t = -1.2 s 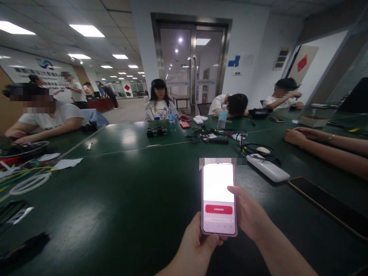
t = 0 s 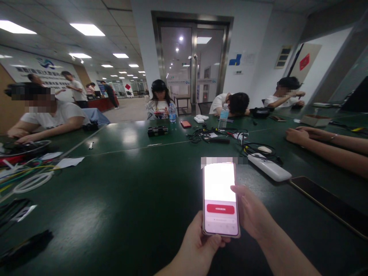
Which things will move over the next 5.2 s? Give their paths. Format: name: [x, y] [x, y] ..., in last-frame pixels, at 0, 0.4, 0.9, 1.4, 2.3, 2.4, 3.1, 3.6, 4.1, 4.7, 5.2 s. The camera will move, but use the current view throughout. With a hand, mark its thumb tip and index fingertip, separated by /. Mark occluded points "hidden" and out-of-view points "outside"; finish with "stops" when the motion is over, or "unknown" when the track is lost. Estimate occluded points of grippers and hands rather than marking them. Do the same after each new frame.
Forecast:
right hand: [229, 185]/[215, 183] [230, 181]/[213, 182] [229, 179]/[214, 181] [227, 187]/[213, 183] [230, 181]/[216, 184] [230, 181]/[218, 186] [231, 187]/[217, 180] [230, 189]/[217, 182] [230, 191]/[216, 174] [229, 193]/[216, 173] [225, 198]/[216, 174]

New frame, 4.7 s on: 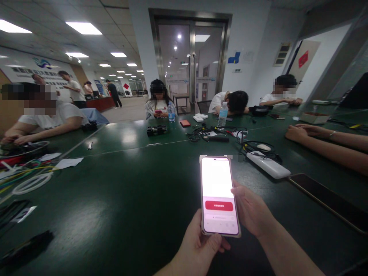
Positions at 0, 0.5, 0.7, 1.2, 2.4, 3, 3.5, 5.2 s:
right hand: [228, 191]/[215, 172] [224, 196]/[215, 173] [217, 196]/[215, 175] [230, 192]/[215, 172] [219, 207]/[214, 173] [223, 198]/[216, 170] [229, 193]/[217, 169] [229, 211]/[215, 173]

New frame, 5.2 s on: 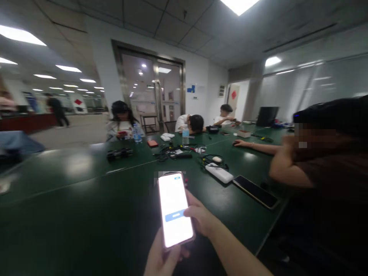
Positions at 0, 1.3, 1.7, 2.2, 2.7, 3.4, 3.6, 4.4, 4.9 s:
right hand: [185, 220]/[174, 190] [184, 207]/[176, 186] [184, 206]/[175, 187] [185, 205]/[176, 186] [183, 205]/[176, 185] [183, 205]/[175, 187] [183, 206]/[175, 187] [184, 204]/[175, 186] [185, 194]/[175, 188]

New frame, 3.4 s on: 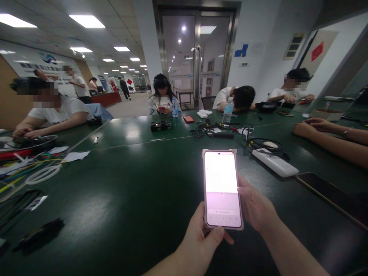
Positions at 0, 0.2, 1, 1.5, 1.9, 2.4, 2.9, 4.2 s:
smartphone in a clear pinkish case: [222, 189] [222, 188] [222, 189] [223, 189] [233, 198] [223, 189] stops
left hand: [228, 226]/[225, 206] [228, 226]/[224, 207] [228, 225]/[225, 205] [229, 227]/[226, 208] [237, 238]/[234, 213] [227, 226]/[225, 208] stops
right hand: [232, 189]/[219, 166] [232, 191]/[219, 166] [233, 189]/[219, 166] [235, 178]/[220, 168] [236, 172]/[229, 169] [228, 212]/[218, 179] [225, 216]/[220, 173] [236, 198]/[221, 174]

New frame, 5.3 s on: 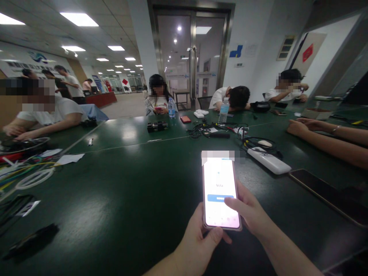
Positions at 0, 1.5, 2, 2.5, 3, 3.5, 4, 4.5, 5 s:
smartphone in a clear pinkish case: [220, 189] [224, 192] [229, 195] stops
left hand: [226, 226]/[223, 205] [228, 228]/[224, 209] [232, 234]/[229, 213] stops
right hand: [225, 199]/[218, 178] [235, 191]/[221, 176] [238, 185]/[226, 174] [239, 182]/[225, 172] [239, 186]/[226, 172] stops

